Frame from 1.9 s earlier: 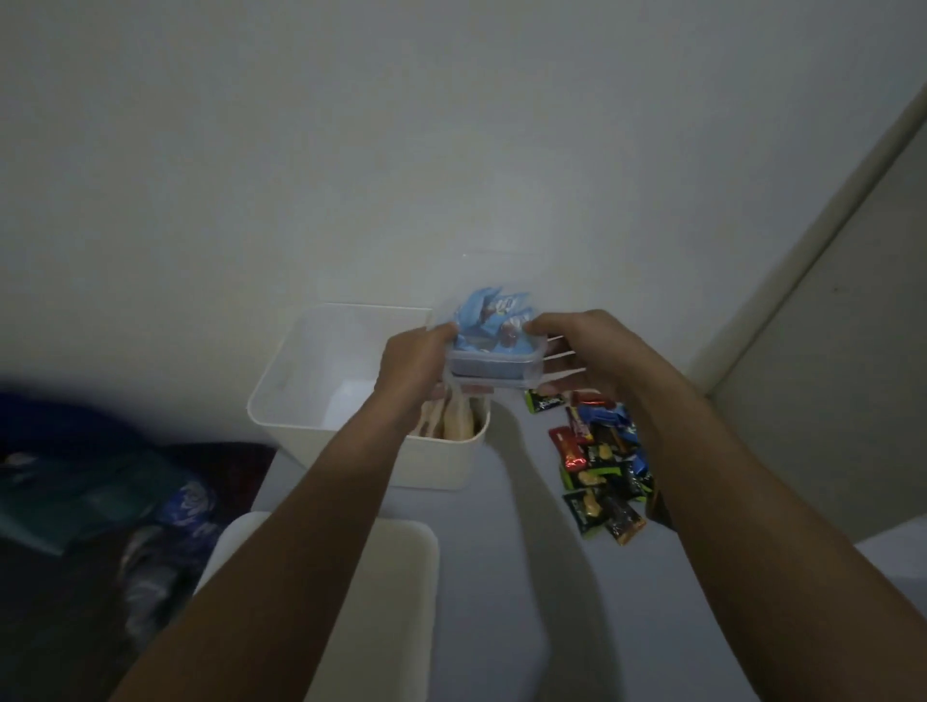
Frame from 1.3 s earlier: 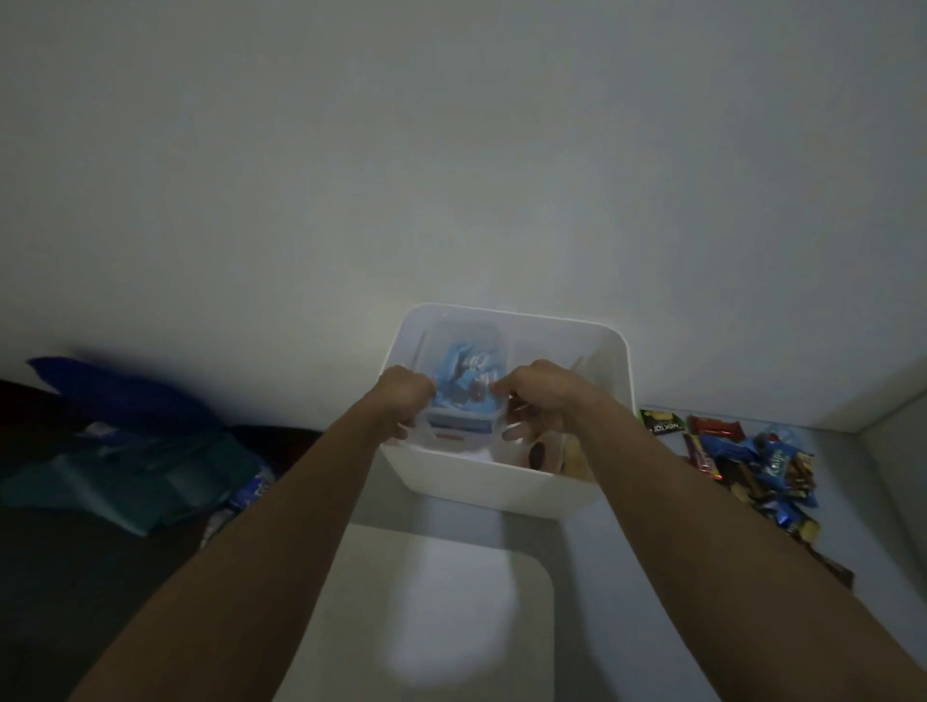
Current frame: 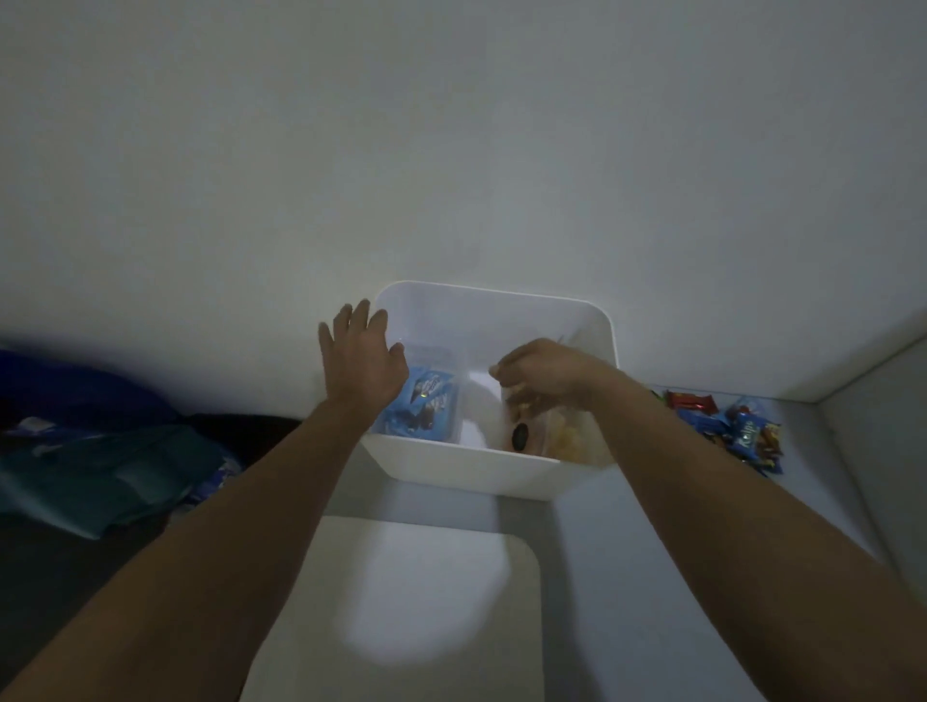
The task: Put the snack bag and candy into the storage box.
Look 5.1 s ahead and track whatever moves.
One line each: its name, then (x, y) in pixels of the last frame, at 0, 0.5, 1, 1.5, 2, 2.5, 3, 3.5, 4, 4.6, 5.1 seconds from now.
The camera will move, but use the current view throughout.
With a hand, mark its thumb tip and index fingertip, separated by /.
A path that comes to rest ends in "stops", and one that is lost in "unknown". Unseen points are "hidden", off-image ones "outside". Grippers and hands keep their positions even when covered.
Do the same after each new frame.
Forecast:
bunch of black-green and red candy packets: (731, 499) (731, 499) (710, 492) (684, 490) (667, 485) (685, 469) (642, 338) (486, 359) (483, 411) stops
bunch of dark brown candy packets: (825, 568) (825, 568) (771, 533) (764, 513) (776, 521) (792, 492) (736, 344) (553, 329) (525, 384) (495, 444) (495, 444)
left hand: (396, 345)/(377, 312) (688, 407)/(685, 383) (722, 551)/(701, 471) (714, 537)/(691, 489) (690, 519)/(675, 483) (692, 484)/(694, 469) (659, 363)/(657, 338) (501, 381)/(492, 378) (486, 342)/(484, 362) (739, 408)/(726, 413) (754, 512)/(700, 434)
right hand: (490, 373)/(497, 377) (754, 417)/(751, 420) (748, 550)/(754, 474) (758, 529)/(756, 497) (785, 531)/(768, 512) (804, 512)/(792, 487) (734, 363)/(719, 346) (556, 349)/(548, 354) (557, 321)/(557, 334) (780, 411)/(779, 419) (768, 473)/(785, 446)

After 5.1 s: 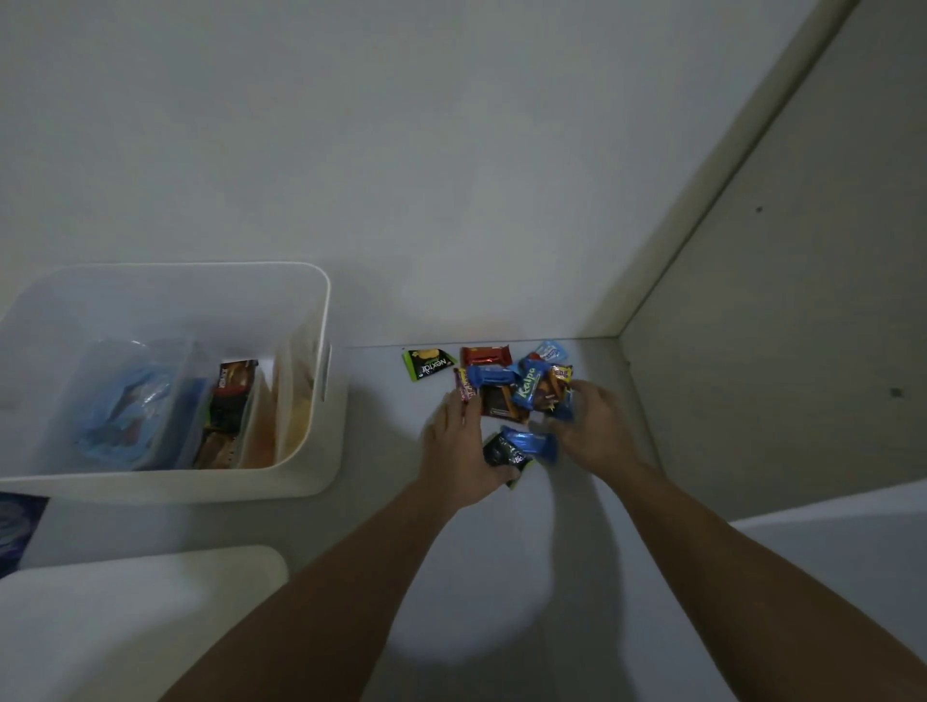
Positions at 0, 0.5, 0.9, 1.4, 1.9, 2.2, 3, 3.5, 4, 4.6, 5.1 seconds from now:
bunch of blue, pink and green candy packets: (465, 376) (464, 375) (477, 380) (463, 387) (419, 332) (271, 288) (183, 353) hidden hidden hidden hidden
bunch of blue and yellow candy packets: (545, 388) (531, 384) (533, 389) (556, 392) (539, 351) (420, 270) (286, 364) (220, 411) stops
bunch of red, brown and black candy packets: hidden (493, 411) (493, 411) (493, 411) (493, 411) (493, 411) (493, 411) (493, 411) (493, 411) (495, 415) (494, 383)
bunch of blue candy packets: hidden (526, 437) (526, 437) (526, 437) (526, 437) (526, 437) (526, 437) (526, 437) (526, 437) (536, 419) (539, 383)
left hand: (521, 469)/(477, 392) (484, 375)/(448, 337) (490, 394)/(475, 379) (462, 413)/(459, 383) (405, 345)/(411, 320) (249, 300)/(250, 285) (179, 356)/(170, 344) (196, 298)/(203, 342) (470, 410)/(462, 374) (515, 459)/(494, 391) (510, 405)/(499, 349)
right hand: (541, 423)/(565, 390) (507, 395)/(532, 353) (528, 403)/(530, 366) (549, 404)/(555, 372) (517, 378)/(530, 347) (380, 307)/(395, 264) (214, 330)/(240, 296) (343, 309)/(361, 294) (538, 419)/(561, 400) (531, 435)/(548, 393) (526, 406)/(530, 360)

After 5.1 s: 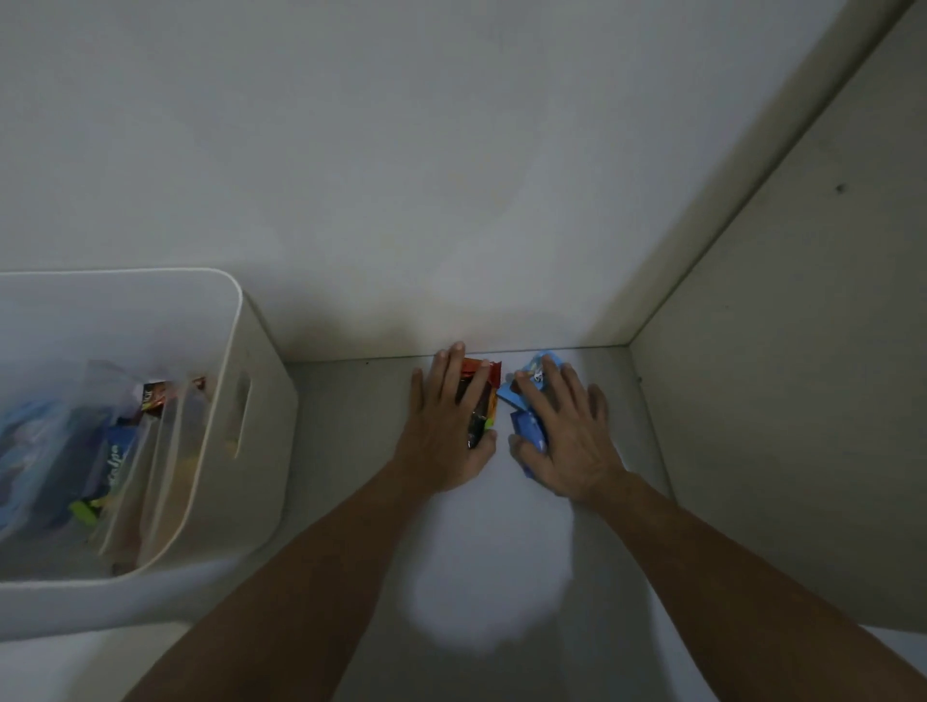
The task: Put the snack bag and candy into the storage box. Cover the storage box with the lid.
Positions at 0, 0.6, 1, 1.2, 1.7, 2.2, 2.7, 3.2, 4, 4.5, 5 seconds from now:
white box lid: (72, 669) (72, 669) (72, 669) (72, 669) (72, 669) (72, 669) (72, 669) (72, 669) (209, 629) (181, 530) (199, 356)
bunch of red, brown and black candy packets: (478, 401) (469, 414) (422, 468) (416, 487) (324, 374) outside outside outside outside outside hidden
bunch of blue candy packets: (529, 408) (531, 411) (537, 438) (520, 460) (425, 374) (75, 326) (58, 467) (58, 467) (58, 467) (58, 467) hidden
left hand: (494, 435)/(481, 365) (482, 419)/(454, 417) (430, 478)/(404, 468) (422, 503)/(393, 500) (333, 388)/(298, 395) outside outside outside outside outside outside
right hand: (513, 436)/(519, 377) (538, 426)/(550, 422) (533, 454)/(542, 457) (514, 476)/(526, 484) (402, 393)/(430, 421) outside/(39, 379) outside/(50, 373) outside outside outside/(98, 666) (24, 498)/(102, 403)

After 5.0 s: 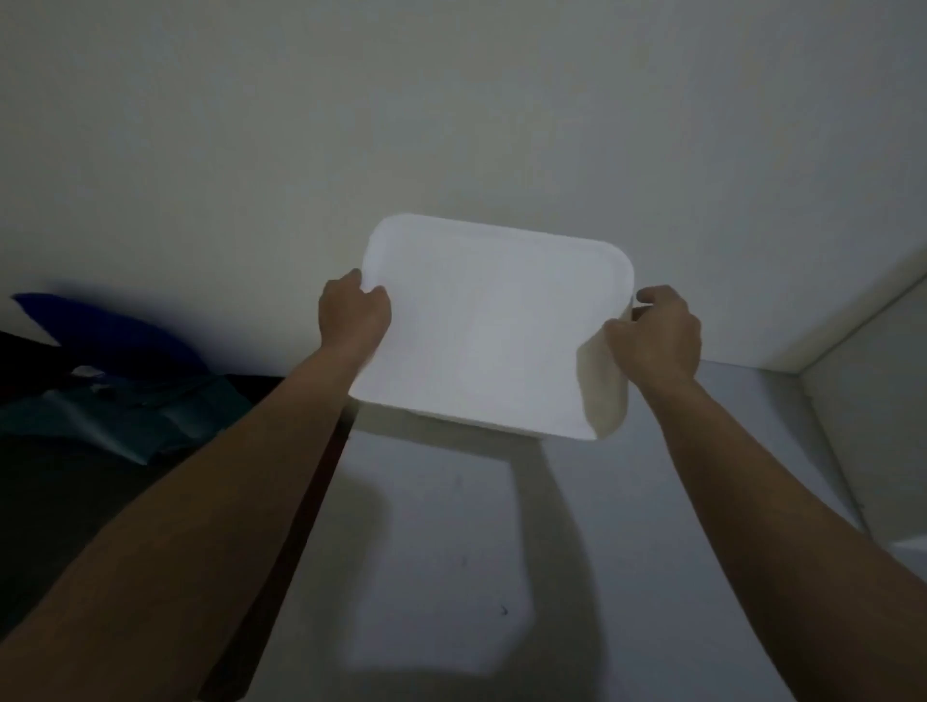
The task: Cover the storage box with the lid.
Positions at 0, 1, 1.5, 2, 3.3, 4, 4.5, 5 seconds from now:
left hand: (370, 294)/(355, 291) (398, 292)/(407, 278) (402, 292)/(389, 279) (403, 295)/(386, 278) (456, 278)/(442, 279) (479, 322)/(467, 319) (454, 391)/(483, 307) (454, 381)/(483, 301)
right hand: (623, 323)/(643, 296) (614, 313)/(618, 300) (612, 313)/(613, 301) (609, 327)/(609, 321) (560, 308)/(569, 310) (552, 334)/(565, 345) (540, 401)/(551, 310) (540, 394)/(552, 306)

